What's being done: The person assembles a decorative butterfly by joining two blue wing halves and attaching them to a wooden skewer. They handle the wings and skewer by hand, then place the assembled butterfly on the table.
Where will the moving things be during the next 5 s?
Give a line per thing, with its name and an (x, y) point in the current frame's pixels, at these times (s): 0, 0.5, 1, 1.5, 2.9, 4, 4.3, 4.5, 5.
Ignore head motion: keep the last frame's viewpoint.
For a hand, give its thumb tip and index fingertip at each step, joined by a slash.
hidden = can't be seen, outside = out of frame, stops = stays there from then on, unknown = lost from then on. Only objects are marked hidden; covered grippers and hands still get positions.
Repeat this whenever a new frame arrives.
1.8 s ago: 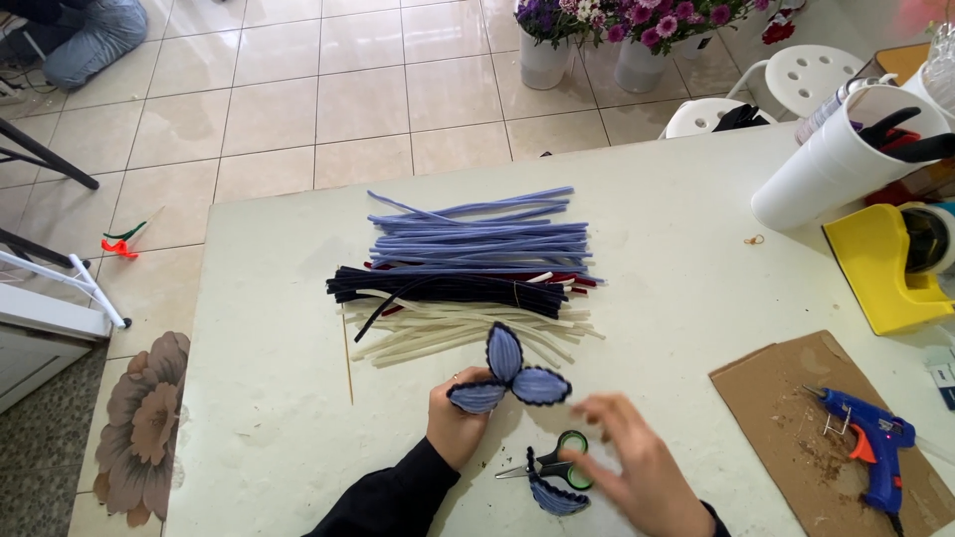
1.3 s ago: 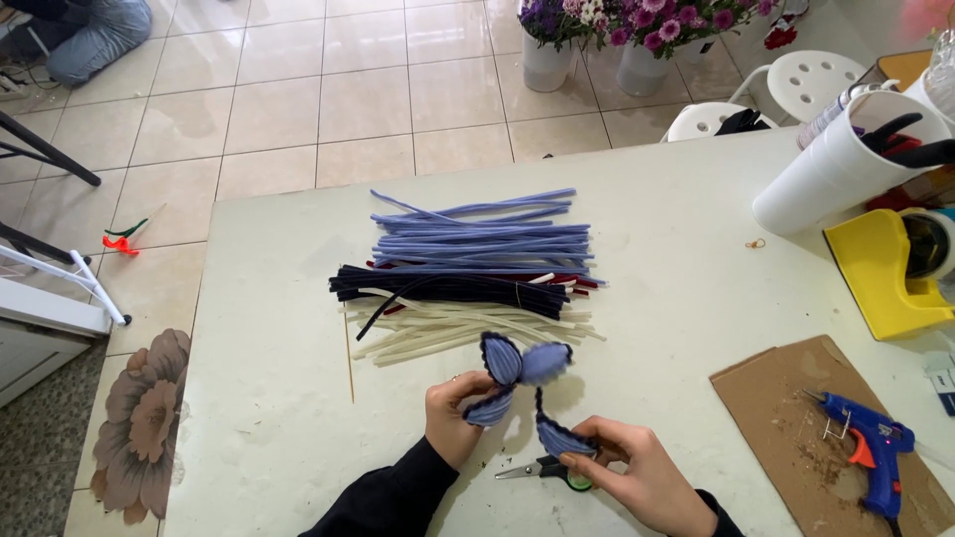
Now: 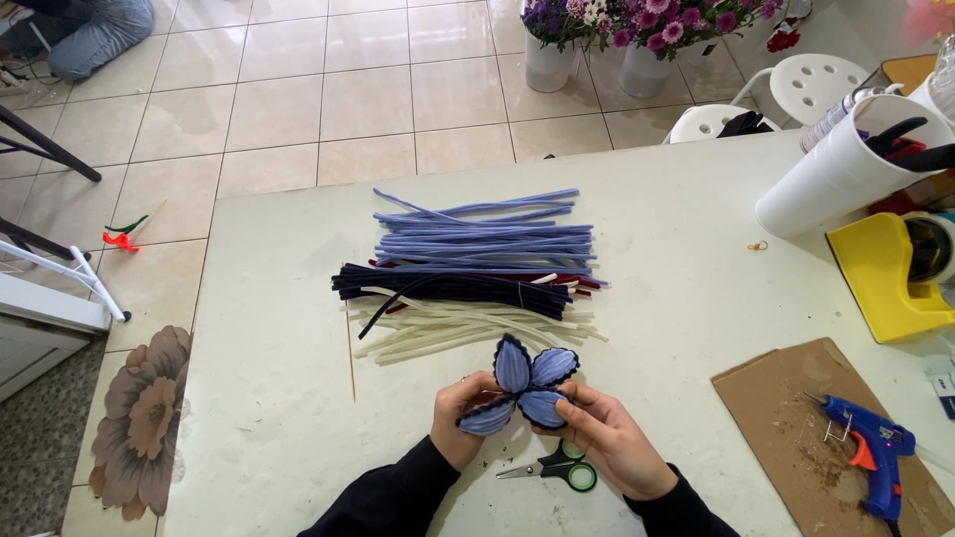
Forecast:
blue wing with dark edging: (486, 416) (492, 406) (491, 400) (506, 403) (488, 426) (479, 414) (476, 418) (482, 426) (504, 440)
blue wing with dark edging: (512, 365) (528, 368) (536, 368) (548, 376) (515, 382) (497, 369) (487, 371) (483, 379) (526, 396)
blue wing with dark edging: (554, 365) (568, 393) (570, 396) (572, 402) (561, 401) (542, 383) (537, 377) (533, 371) (562, 387)
blue wing with dark edging: (543, 407) (541, 433) (531, 434) (536, 439) (550, 433) (542, 428) (540, 424) (546, 419) (563, 443)
left hand: (500, 404)/(512, 392) (521, 407)/(518, 399) (524, 407)/(523, 398) (527, 413)/(528, 407) (508, 420)/(536, 405) (509, 399)/(517, 398) (497, 398)/(511, 395) (492, 393)/(501, 399) (520, 407)/(528, 401)
right hand: (563, 403)/(547, 395) (560, 404)/(557, 377) (564, 404)/(565, 386) (568, 408)/(567, 388) (535, 441)/(529, 391) (588, 427)/(572, 395) (599, 400)/(584, 400) (603, 392)/(583, 391) (562, 415)/(555, 403)

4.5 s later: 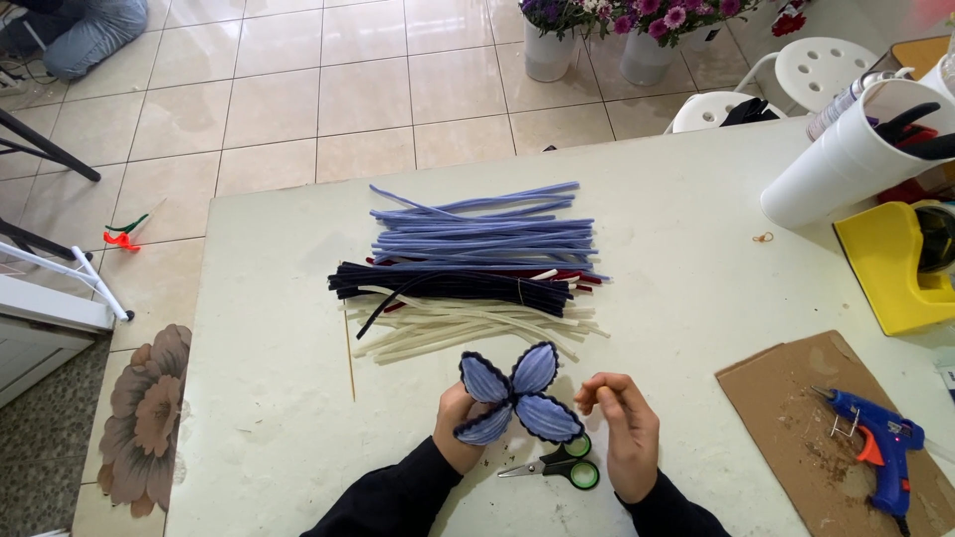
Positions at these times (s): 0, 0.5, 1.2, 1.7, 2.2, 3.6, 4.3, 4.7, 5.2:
blue wing with dark edging: (483, 425) (505, 440) (490, 421) (487, 413) (496, 422) (485, 414) (479, 420) (482, 429) (489, 434)
blue wing with dark edging: (483, 377) (528, 395) (497, 370) (497, 365) (501, 374) (483, 368) (498, 372) (506, 395) (515, 397)
blue wing with dark edging: (534, 368) (563, 386) (545, 375) (542, 368) (540, 362) (527, 355) (548, 390) (556, 422) (563, 422)
blue wing with dark edging: (548, 418) (565, 443) (552, 423) (547, 410) (555, 404) (545, 397) (543, 435) (535, 467) (544, 467)
left hand: (493, 391)/(503, 397) (521, 406)/(529, 400) (510, 400)/(517, 392) (506, 391)/(514, 387) (498, 387)/(513, 381) (486, 388)/(494, 392) (511, 404)/(523, 400) (523, 402)/(524, 391) (525, 398)/(525, 383)
right hand: (606, 391)/(585, 389) (564, 414)/(557, 402) (539, 441)/(548, 370) (569, 413)/(561, 418) (549, 430)/(562, 387) (566, 430)/(581, 384) (637, 386)/(609, 366) (568, 452)/(565, 386) (572, 442)/(567, 398)

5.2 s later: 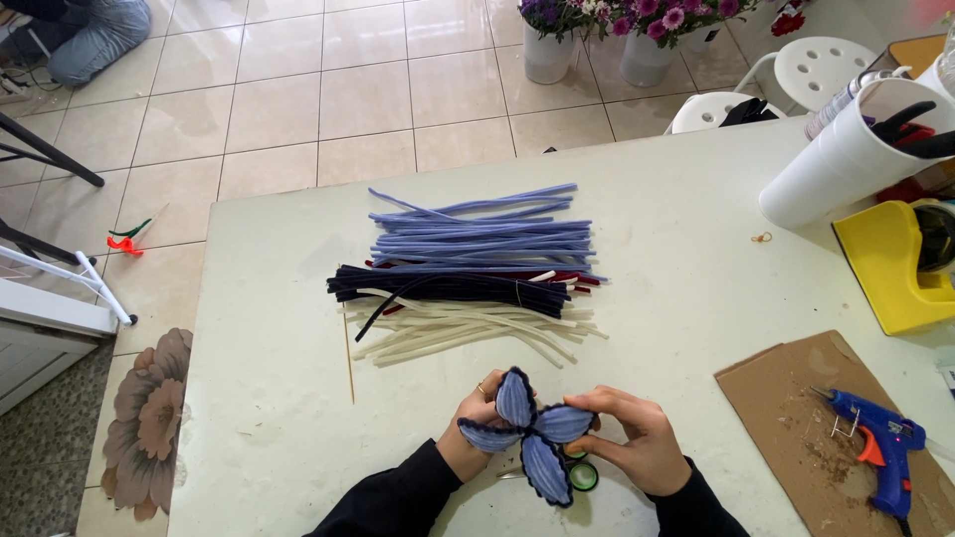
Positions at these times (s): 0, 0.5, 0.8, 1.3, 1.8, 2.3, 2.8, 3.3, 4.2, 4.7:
blue wing with dark edging: (489, 436) (504, 430) (516, 448) (511, 498) (517, 502) (540, 458) (547, 422) stops
blue wing with dark edging: (515, 398) (512, 376) (514, 382) (515, 374) stops
blue wing with dark edging: (563, 424) (554, 378) (564, 388) (553, 368) stops
blue wing with dark edging: (545, 468) (567, 420) (593, 413) (602, 378) (586, 391) stops
thin wooden skewer: (348, 354) (348, 354) (348, 354) (348, 354) (348, 354) (348, 354) (349, 356) (382, 337) (470, 287) (521, 319)
left hand: (525, 400)/(525, 385) (518, 406)/(528, 398) (528, 409)/(543, 391) (512, 395)/(493, 426) (525, 474)/(530, 466) (530, 438)/(536, 424) (358, 333)/(335, 329) (316, 345)/(308, 337) (483, 345)/(493, 307) (526, 338)/(541, 306)
right hand: (571, 444)/(566, 399) (545, 460)/(537, 389) (555, 410)/(535, 381) (583, 389)/(600, 336) (628, 379)/(640, 361) (629, 391)/(630, 375) (663, 403)/(668, 386) (647, 406)/(644, 395) (587, 432)/(574, 423) (544, 401)/(543, 384)

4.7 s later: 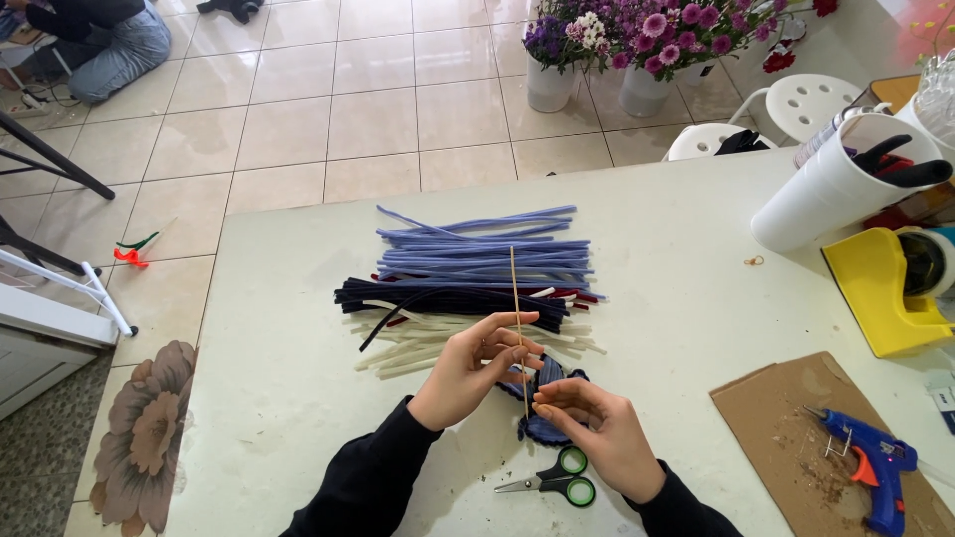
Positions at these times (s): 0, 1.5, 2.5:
thin wooden skewer: (519, 330) (527, 337) (549, 359)
left hand: (524, 348)/(539, 319) (530, 306)/(537, 281) (538, 295)/(551, 288)
right hand: (541, 412)/(539, 396) (540, 422)/(528, 416) (569, 445)/(555, 438)

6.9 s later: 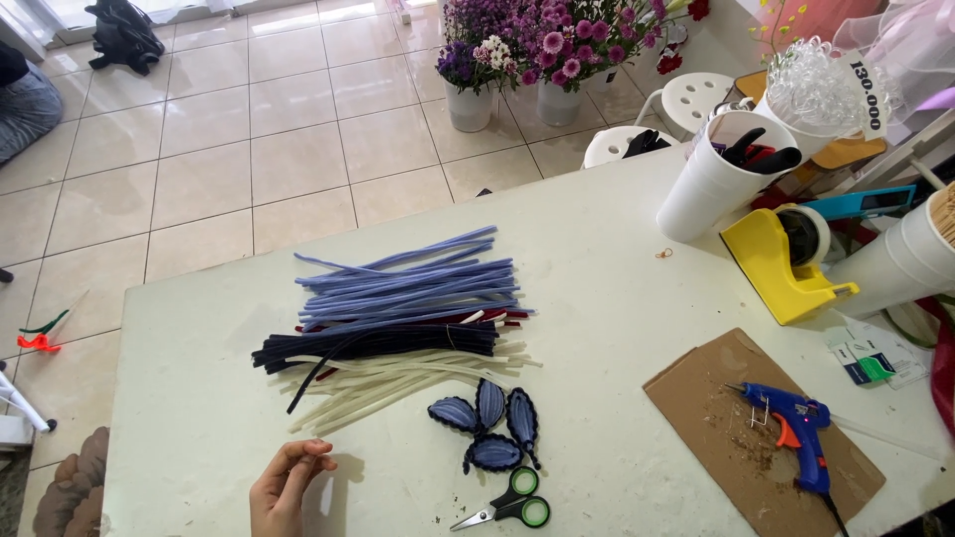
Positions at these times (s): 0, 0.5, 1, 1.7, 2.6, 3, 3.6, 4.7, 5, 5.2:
thin wooden skewer: hidden hidden (819, 233) (713, 272) (547, 364) (547, 360) (546, 373) (559, 353) stops
left hand: (307, 456)/(325, 455) (305, 458)/(323, 455) (310, 457)/(327, 457) (312, 459)/(329, 457) (541, 433)/(554, 421) (531, 449)/(545, 419) (543, 428)/(562, 442) (558, 441)/(537, 380) stops

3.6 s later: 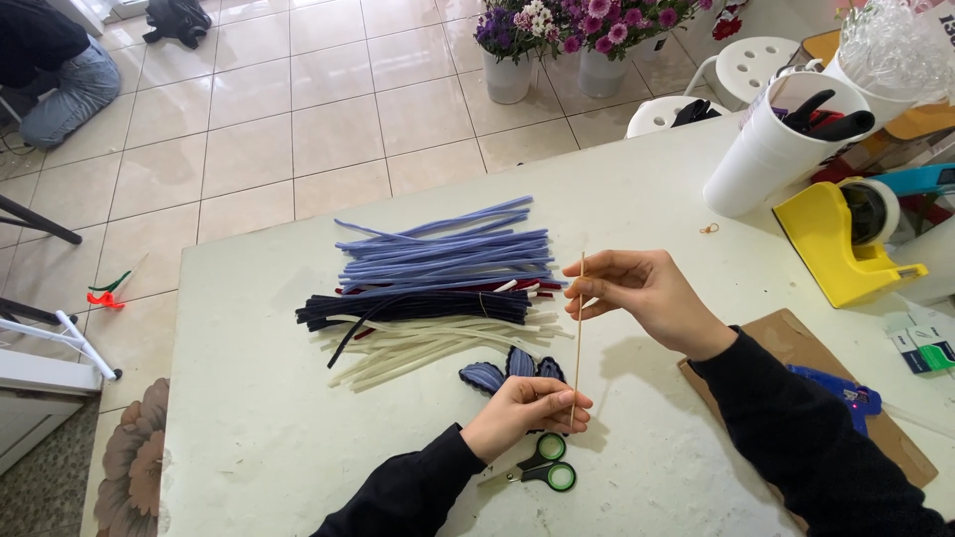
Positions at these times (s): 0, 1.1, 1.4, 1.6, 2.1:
thin wooden skewer: (577, 339) (591, 320) stops
left hand: (572, 393)/(590, 408) (587, 405)/(568, 347) (589, 406)/(568, 348) (588, 408)/(569, 351) (584, 406)/(565, 356)
right hand: (577, 288)/(565, 278) (582, 395)/(577, 380) (585, 391)/(582, 384) stops

